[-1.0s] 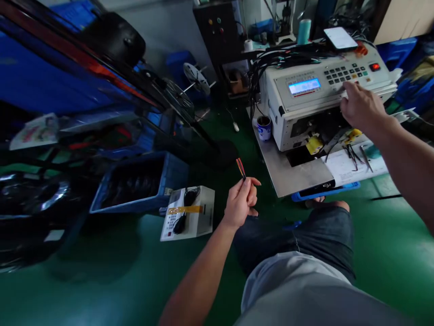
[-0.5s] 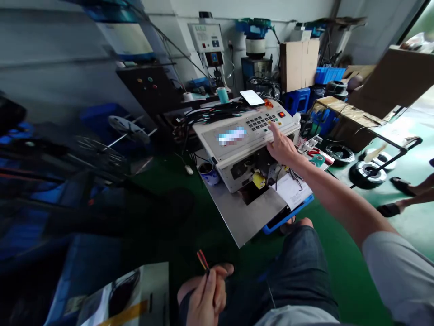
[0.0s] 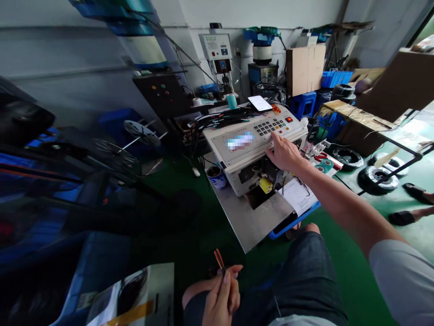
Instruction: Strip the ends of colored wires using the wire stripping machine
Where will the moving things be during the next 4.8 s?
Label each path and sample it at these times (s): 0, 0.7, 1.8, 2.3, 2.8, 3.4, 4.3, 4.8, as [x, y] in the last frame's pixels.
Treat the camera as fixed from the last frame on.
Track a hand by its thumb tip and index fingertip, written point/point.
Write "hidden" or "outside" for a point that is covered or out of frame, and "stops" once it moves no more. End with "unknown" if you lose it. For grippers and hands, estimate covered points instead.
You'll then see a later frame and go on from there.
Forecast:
bundle of black cables with colored stripped ends: [221, 264] [228, 277] hidden hidden [213, 271] [204, 268] [192, 276] [185, 300]
black cable piece: hidden hidden [243, 207] [245, 205] [241, 215] [220, 274] hidden hidden
left hand: [229, 272]/[240, 271] [236, 287]/[246, 294] unknown
right hand: [267, 150]/[270, 138] [270, 210]/[267, 212] [249, 193]/[249, 196] [251, 190]/[250, 193] [256, 190]/[250, 199] [223, 297]/[228, 309] unknown

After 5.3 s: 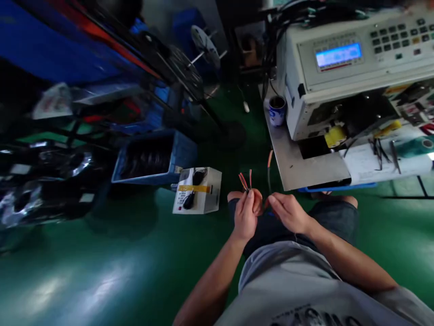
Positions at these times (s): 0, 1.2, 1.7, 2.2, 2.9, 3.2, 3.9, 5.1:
bundle of black cables with colored stripped ends: [247, 184] [246, 194] [248, 193] [237, 192] [254, 188] stops
black cable piece: hidden hidden hidden [262, 173] [267, 211] hidden hidden hidden
black cable piece: hidden hidden hidden hidden [298, 156] [298, 156] [299, 156] [277, 208]
left hand: [252, 190]/[259, 198] [253, 196]/[262, 207] [257, 202]/[262, 204] [248, 199]/[254, 211] [263, 196]/[265, 207] [261, 196]/[263, 212] [260, 195]/[261, 212] [261, 196]/[262, 208]

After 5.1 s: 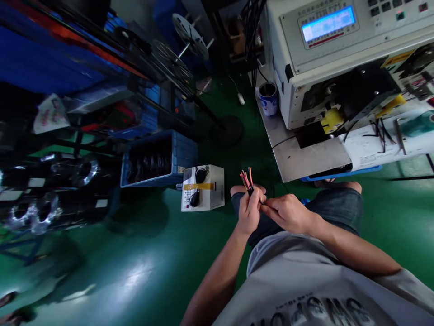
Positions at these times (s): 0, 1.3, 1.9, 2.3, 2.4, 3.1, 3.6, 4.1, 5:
bundle of black cables with colored stripped ends: [248, 183] [245, 181] [246, 183] [242, 179] [249, 176] [252, 180] [246, 180] [250, 181] [248, 174]
black cable piece: [285, 140] [299, 146] [262, 206] hidden hidden hidden hidden hidden hidden
black cable piece: hidden hidden [281, 139] [281, 139] [281, 139] [286, 144] [271, 166] [261, 204] hidden
left hand: [256, 189]/[260, 201] [256, 185]/[256, 201] [259, 189]/[259, 200] [256, 183]/[253, 199] [259, 181]/[256, 198] [263, 182]/[256, 201] [258, 183]/[256, 199] [262, 188]/[259, 198] [260, 180]/[251, 199]
right hand: [263, 209]/[268, 215] [295, 148]/[285, 160] [262, 210]/[268, 217] [279, 172]/[278, 176] [296, 147]/[295, 149] [318, 122]/[307, 127] [276, 178]/[272, 190] [264, 209]/[264, 216] [299, 129]/[299, 128]

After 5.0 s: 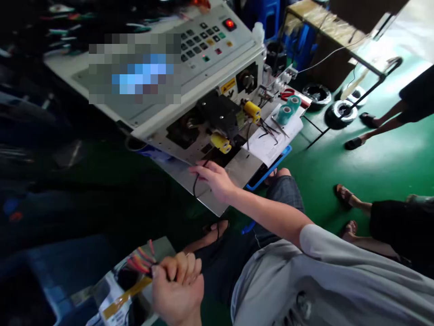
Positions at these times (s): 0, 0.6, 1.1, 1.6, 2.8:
bundle of black cables with colored stripped ends: [145, 263] [158, 249] [168, 238] [162, 242] [166, 250]
black cable piece: [196, 181] [191, 196] [184, 214] [188, 250] hidden

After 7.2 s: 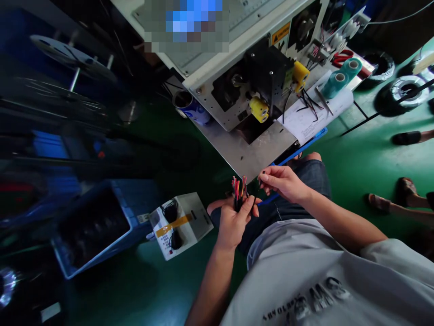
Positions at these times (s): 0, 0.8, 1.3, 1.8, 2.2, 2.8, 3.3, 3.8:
bundle of black cables with colored stripped ends: [239, 193] [239, 194] [247, 193] [240, 191] [246, 194] [239, 195] [238, 193] [254, 176]
black cable piece: [258, 187] [259, 189] [261, 189] [256, 188] [255, 189] [255, 188] [253, 184] [271, 164]
left hand: [254, 196]/[258, 202] [259, 197]/[258, 207] [268, 200]/[264, 213] [252, 192]/[258, 200] [258, 198]/[258, 212] [255, 198]/[256, 210] [256, 195]/[255, 209] [273, 174]/[268, 183]
right hand: [262, 176]/[261, 182] [264, 184]/[258, 184] [257, 192]/[254, 196] [269, 169]/[260, 181] [255, 177]/[253, 182] [257, 187]/[255, 193] [261, 184]/[256, 190] [288, 167]/[268, 180]

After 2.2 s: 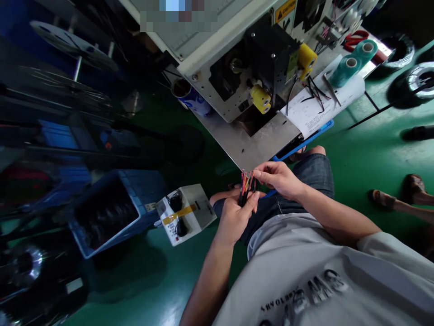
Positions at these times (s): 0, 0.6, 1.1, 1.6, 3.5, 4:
bundle of black cables with colored stripped ends: [245, 188] [238, 189] [237, 187] [254, 170] [279, 149] [271, 169]
red-handled scissors: [356, 40] [356, 40] [356, 40] [356, 40] [408, 94] [302, 185]
black cable piece: [255, 183] [255, 182] [253, 178] [272, 158] [294, 144] [286, 164]
left hand: [257, 192]/[258, 206] [255, 192]/[255, 204] [256, 189]/[254, 203] [273, 169]/[269, 178] [297, 150]/[293, 159] [286, 172]/[287, 175]
right hand: [254, 171]/[253, 176] [256, 181]/[255, 187] [260, 178]/[256, 184] [289, 162]/[267, 174] [385, 94]/[384, 102] [292, 191]/[302, 189]

